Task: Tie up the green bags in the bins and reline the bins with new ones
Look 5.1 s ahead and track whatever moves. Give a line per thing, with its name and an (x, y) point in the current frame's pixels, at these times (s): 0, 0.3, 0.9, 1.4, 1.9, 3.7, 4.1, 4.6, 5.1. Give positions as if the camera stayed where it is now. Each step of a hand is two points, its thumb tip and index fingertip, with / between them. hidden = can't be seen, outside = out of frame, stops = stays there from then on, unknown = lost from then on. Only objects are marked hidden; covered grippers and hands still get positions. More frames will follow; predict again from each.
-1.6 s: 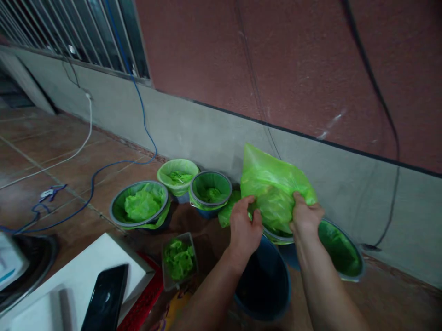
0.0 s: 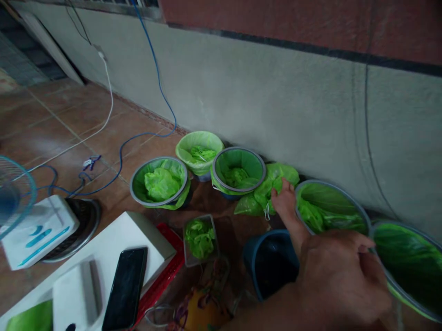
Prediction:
empty green bin liner: (200, 238) (200, 238) (196, 238) (229, 246) (321, 253) hidden outside hidden hidden
left hand: (379, 265)/(385, 255) (385, 271)/(389, 255) (219, 226)/(223, 214) (208, 246)/(205, 232) unknown
right hand: (272, 191)/(279, 183) (258, 207)/(259, 202) unknown

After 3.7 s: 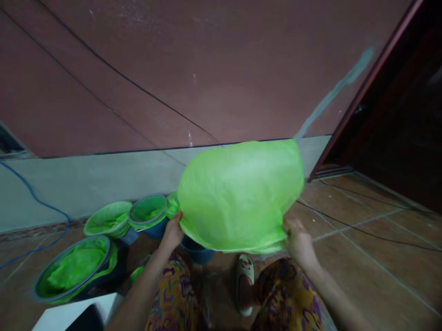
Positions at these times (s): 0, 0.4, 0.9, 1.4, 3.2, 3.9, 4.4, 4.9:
empty green bin liner: (240, 197) (221, 222) (217, 216) (226, 243) (194, 214) (184, 271) (174, 298) (174, 311)
left hand: (182, 216)/(180, 204) (180, 226)/(179, 219) (196, 228)/(200, 213) (204, 232)/(213, 219) (152, 228)/(152, 220) (111, 253)/(135, 249) (136, 294)/(135, 287) unknown
right hand: (294, 236)/(288, 229) (279, 244)/(278, 238) (215, 248)/(216, 228) (228, 243)/(222, 239) (242, 218)/(238, 213) outside unknown

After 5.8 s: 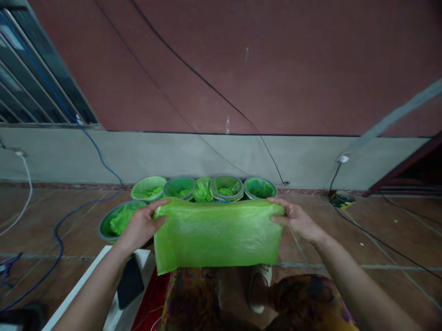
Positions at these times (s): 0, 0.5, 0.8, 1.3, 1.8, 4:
empty green bin liner: (218, 234) (222, 216) (222, 229) (200, 261) (196, 267) (221, 221)
left hand: (170, 218)/(170, 203) (162, 206)/(161, 203) (155, 203)/(152, 203) (160, 241)/(156, 244) (164, 266)/(167, 253) (222, 215)/(221, 214)
right hand: (271, 218)/(266, 201) (286, 210)/(284, 210) (283, 204)/(282, 208) (242, 237)/(243, 241) (237, 262)/(232, 261) (227, 217)/(227, 218)

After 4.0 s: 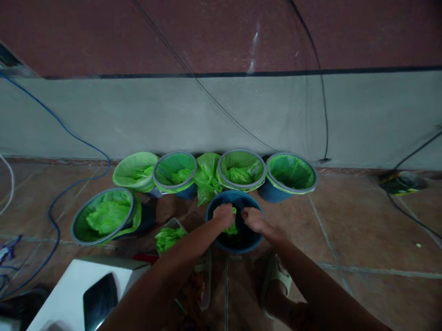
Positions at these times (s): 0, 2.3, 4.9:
empty green bin liner: (231, 223) (232, 218) (233, 213)
left hand: (233, 216)/(231, 212) (194, 219)/(194, 222) (206, 207)/(212, 201)
right hand: (239, 217)/(239, 217) (278, 233)/(277, 239) (261, 213)/(258, 216)

